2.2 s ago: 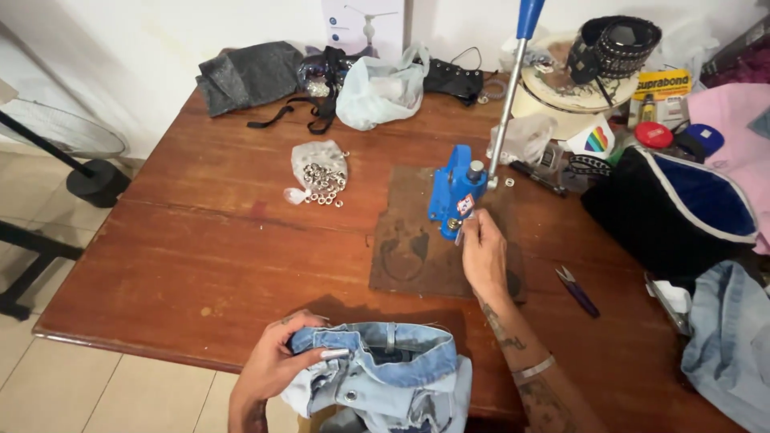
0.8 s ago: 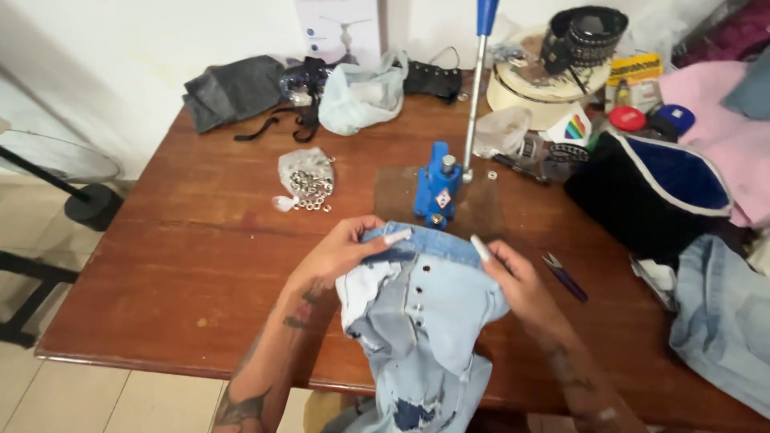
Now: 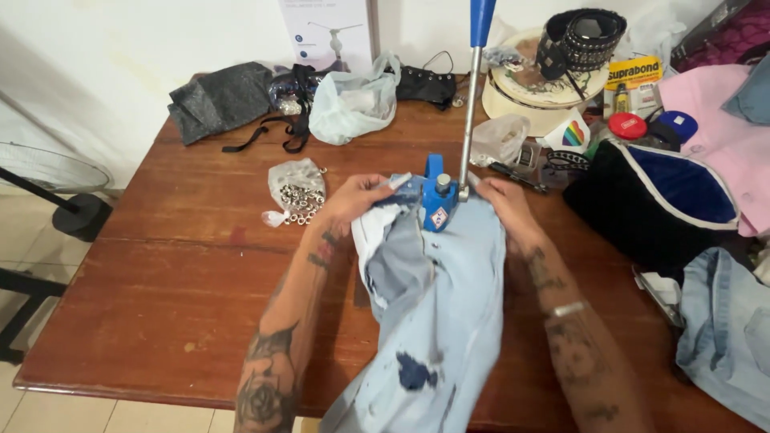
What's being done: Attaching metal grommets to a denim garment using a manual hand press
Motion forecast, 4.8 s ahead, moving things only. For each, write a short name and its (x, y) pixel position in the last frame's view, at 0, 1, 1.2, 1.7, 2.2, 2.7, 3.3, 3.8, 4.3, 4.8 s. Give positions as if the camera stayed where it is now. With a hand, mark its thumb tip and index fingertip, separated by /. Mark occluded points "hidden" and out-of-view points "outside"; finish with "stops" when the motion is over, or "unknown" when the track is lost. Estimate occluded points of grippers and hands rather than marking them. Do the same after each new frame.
left hand: (399, 191)/(397, 191) (393, 213)/(399, 208) (394, 198)/(397, 199) (402, 177)/(402, 181) (405, 178)/(401, 175) (414, 252)/(394, 256) (404, 228)/(405, 244) (409, 219)/(406, 238) (404, 216)/(406, 234) (405, 210)/(406, 224)
right hand: (472, 182)/(470, 188) (474, 234)/(465, 227) (483, 219)/(481, 215) (480, 184)/(485, 190) (479, 222)/(497, 217) (449, 247)/(466, 257) (467, 231)/(468, 242) (457, 230)/(458, 244) (462, 226)/(461, 243) (467, 218)/(466, 230)

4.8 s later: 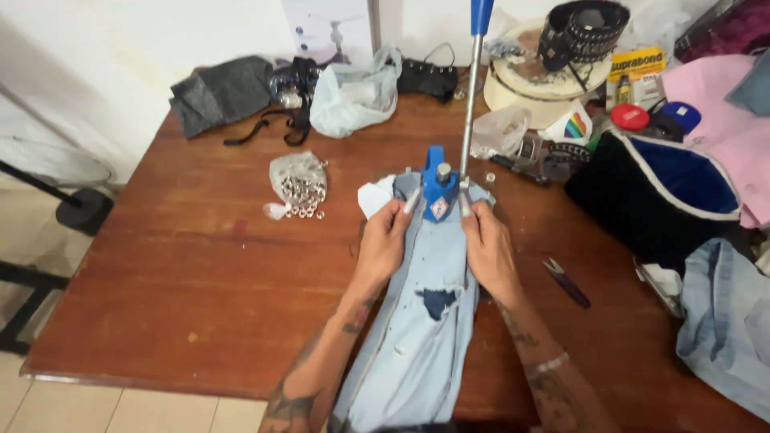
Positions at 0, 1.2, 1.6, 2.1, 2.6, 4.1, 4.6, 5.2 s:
left hand: (406, 201)/(408, 215) (417, 213)/(407, 213) (374, 216)/(380, 220) (424, 264)/(404, 244) (419, 250)/(409, 244) (413, 193)/(406, 201) (405, 204)/(402, 217) (406, 192)/(403, 203)
right hand: (469, 209)/(468, 221) (467, 203)/(480, 205) (453, 198)/(455, 206) (465, 189)/(463, 191) (461, 186)/(456, 183) (461, 194)/(467, 189) (474, 198)/(479, 197) (466, 191)/(473, 185)

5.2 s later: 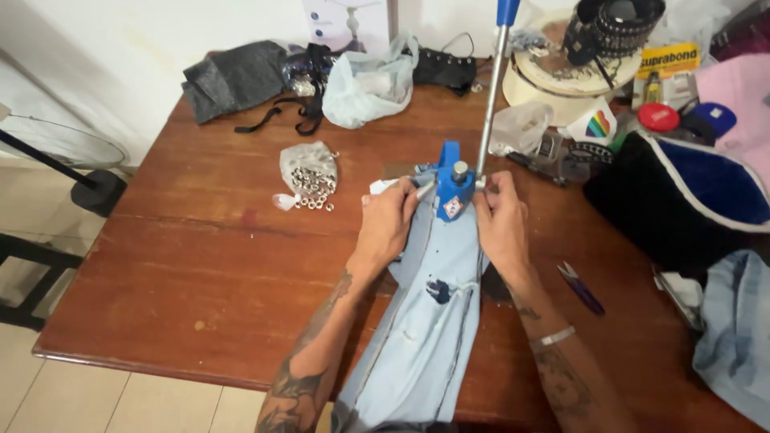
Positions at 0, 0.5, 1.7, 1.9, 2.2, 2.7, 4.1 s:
left hand: (416, 189)/(412, 200) (417, 182)/(413, 196) (447, 229)/(448, 214) (450, 231)/(447, 210) (446, 235)/(443, 213) (434, 229)/(440, 216) (440, 247)/(440, 216)
right hand: (477, 190)/(485, 184) (474, 190)/(480, 188) (480, 189)/(489, 180) (477, 191)/(491, 184) (509, 204)/(525, 191) (488, 246)/(509, 209) (511, 221)/(501, 205)

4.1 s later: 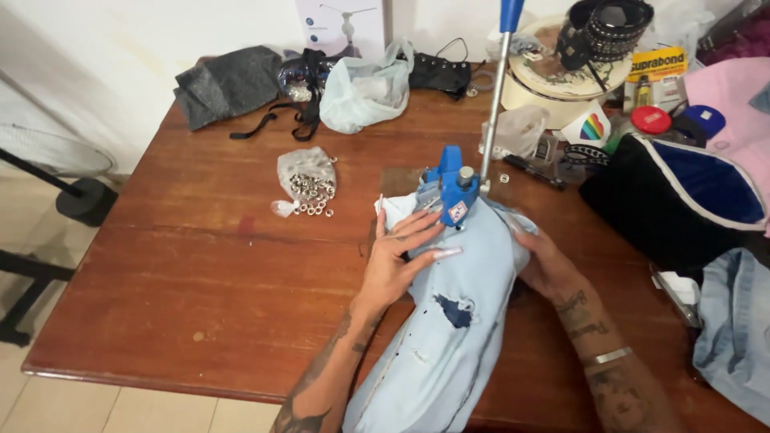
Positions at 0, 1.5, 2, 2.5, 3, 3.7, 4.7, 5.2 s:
left hand: (444, 256)/(443, 225) (429, 250)/(436, 237) (425, 243)/(433, 231) (426, 248)/(435, 236) (420, 253)/(427, 238) (427, 257)/(437, 236) (431, 207)/(425, 208) (429, 217)/(425, 218)
right hand: (512, 228)/(500, 212) (567, 198)/(498, 206) (536, 217)/(516, 218) (550, 208)/(510, 215) (552, 192)/(492, 212) (511, 230)/(507, 199) (511, 222)/(529, 193) (480, 233)/(479, 227)

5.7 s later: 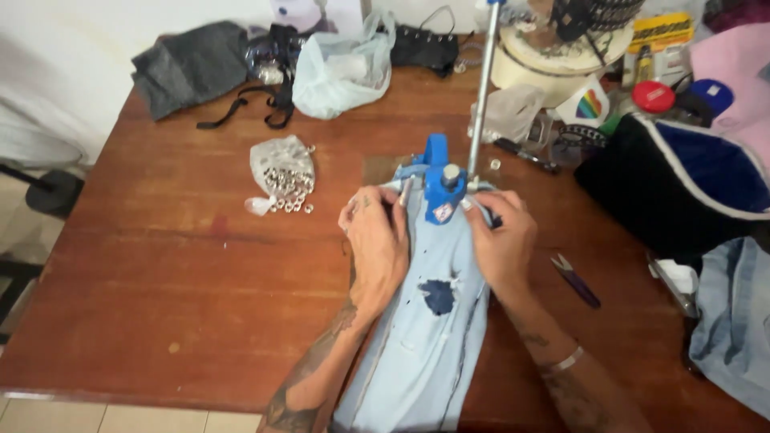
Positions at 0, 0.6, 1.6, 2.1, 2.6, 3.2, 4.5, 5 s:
left hand: (401, 204)/(395, 205) (409, 217)/(407, 199) (415, 260)/(443, 240) (419, 256)/(446, 240) (421, 256)/(453, 242) (421, 255)/(454, 243) (422, 253)/(448, 242) (411, 253)/(444, 254)
right hand: (467, 205)/(469, 199) (460, 217)/(465, 212) (463, 225)/(466, 219) (507, 164)/(520, 167) (508, 161)/(511, 156) (489, 153)/(503, 163) (439, 227)/(443, 225) (433, 230)/(442, 227)

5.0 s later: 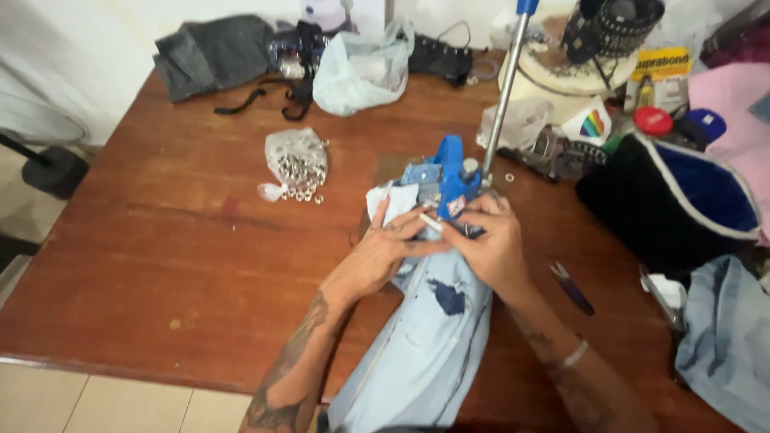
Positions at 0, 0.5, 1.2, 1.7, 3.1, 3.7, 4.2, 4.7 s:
light blue distressed denim garment: (428, 307) (420, 310) (416, 344) (413, 275) (424, 313) (421, 304) (420, 308) (420, 311)
steel press lever with blue grip: (511, 70) (511, 70) (497, 241) (482, 283) (514, 82) (494, 76) (494, 76) (512, 76)
left hand: (417, 250)/(449, 253) (465, 51)/outside (576, 275)/(548, 304) (553, 414)/(491, 389) outside/(575, 35) outside outside outside
right hand: (439, 230)/(449, 228) (437, 231)/(447, 229) (460, 227)/(465, 234) (441, 239)/(458, 229) (439, 237)/(448, 229) (438, 235)/(449, 232) (439, 234)/(446, 227) (440, 234)/(452, 231)

